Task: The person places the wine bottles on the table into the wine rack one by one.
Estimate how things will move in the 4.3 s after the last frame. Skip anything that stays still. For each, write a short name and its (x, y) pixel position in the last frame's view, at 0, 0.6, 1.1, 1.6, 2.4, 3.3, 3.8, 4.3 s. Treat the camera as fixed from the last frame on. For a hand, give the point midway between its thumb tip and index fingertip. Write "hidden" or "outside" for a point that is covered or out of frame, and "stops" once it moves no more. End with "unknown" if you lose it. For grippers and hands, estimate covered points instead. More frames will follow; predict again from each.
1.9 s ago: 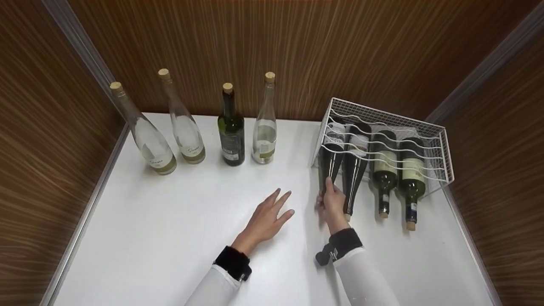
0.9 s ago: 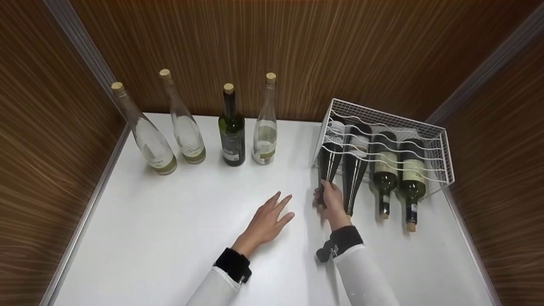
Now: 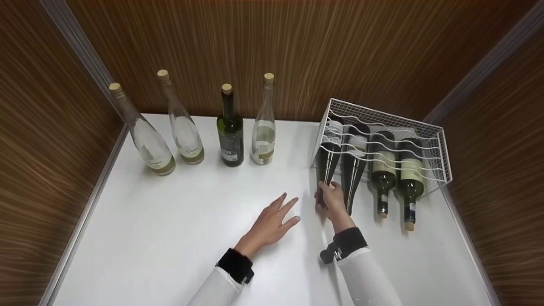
left hand: (302, 205) (300, 204) (290, 196) unknown
right hand: (332, 180) (333, 179) (321, 177) (303, 179) (289, 178) (274, 181) (273, 182) (269, 183)

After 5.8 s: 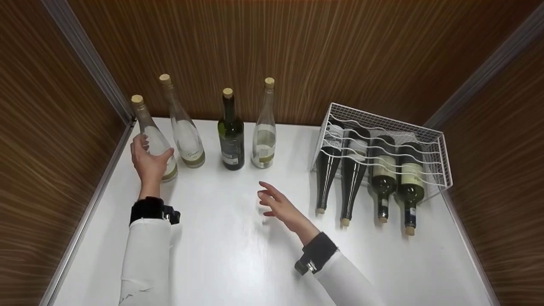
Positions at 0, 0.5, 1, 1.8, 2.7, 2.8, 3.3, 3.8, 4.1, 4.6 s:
clear wine bottle with white and olive label: (155, 143) (168, 148) (195, 164) (225, 182) (230, 194) (231, 194) (236, 198) (242, 202) (250, 202) (262, 199)
left hand: (165, 140) (177, 147) (203, 160) (234, 178) (241, 190) (243, 191) (251, 196) (256, 200) (267, 203) (271, 200)
right hand: (263, 185) (269, 180) (276, 176) (284, 174) (276, 193) (274, 198) (272, 213) (278, 214) (287, 215) (300, 215)

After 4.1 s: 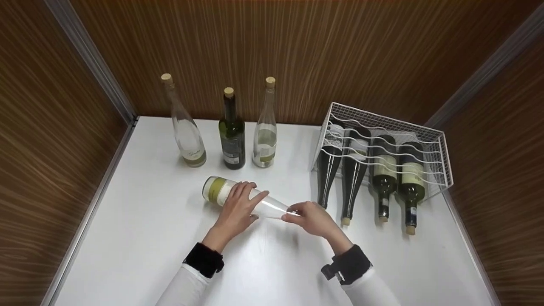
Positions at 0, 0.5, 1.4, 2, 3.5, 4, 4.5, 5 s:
clear wine bottle with white and olive label: (251, 201) (263, 198) (294, 193) (311, 174) (375, 154) (402, 158) (424, 162) (433, 164)
left hand: (267, 202) (271, 199) (264, 193) (266, 192) (293, 196) unknown
right hand: (288, 214) (301, 214) (334, 213) (346, 203) (386, 193) (409, 195) (429, 191) (438, 190)

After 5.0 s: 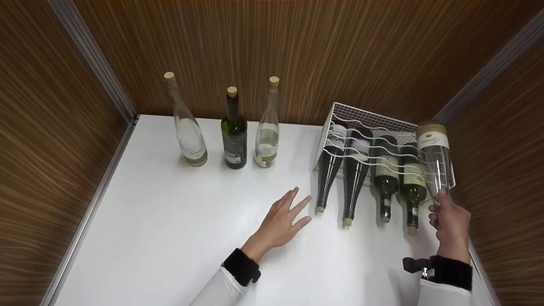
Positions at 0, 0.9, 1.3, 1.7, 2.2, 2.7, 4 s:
right hand: (440, 192) (439, 194) (440, 195) (438, 194) (437, 195) (439, 194) (389, 176)

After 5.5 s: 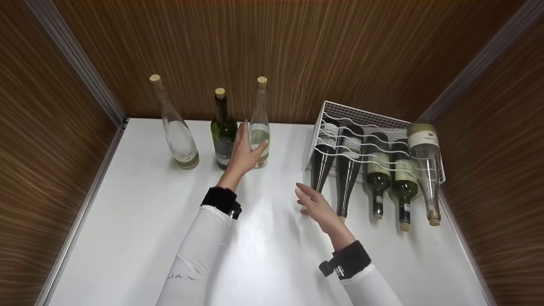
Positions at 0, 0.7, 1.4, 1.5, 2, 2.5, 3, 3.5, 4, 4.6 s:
clear wine bottle with small label: (259, 130) (261, 133) (266, 139) (267, 141) (267, 147) (272, 155) (278, 160) (277, 167) (276, 172) (276, 175)
left hand: (261, 129) (265, 129) (272, 132) (274, 134) (278, 140) (283, 147) (288, 156) (291, 167) (289, 172) (290, 177)
right hand: (302, 185) (303, 184) (305, 181) (305, 180) (305, 179) (305, 180) (305, 183) (308, 184) (308, 184) (299, 196)

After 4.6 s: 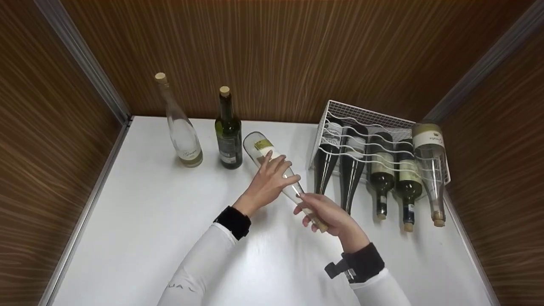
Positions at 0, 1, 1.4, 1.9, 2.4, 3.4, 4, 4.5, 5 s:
clear wine bottle with small label: (280, 173) (281, 172) (290, 166) (301, 159) (314, 153) (361, 149) (389, 150) (400, 151) (401, 152)
left hand: (294, 176) (297, 175) (298, 177) (302, 179) (300, 180) (303, 183) (314, 184) stops
right hand: (302, 195) (303, 200) (308, 195) (316, 189) (330, 187) (369, 183) (392, 181) (399, 177) (401, 180)

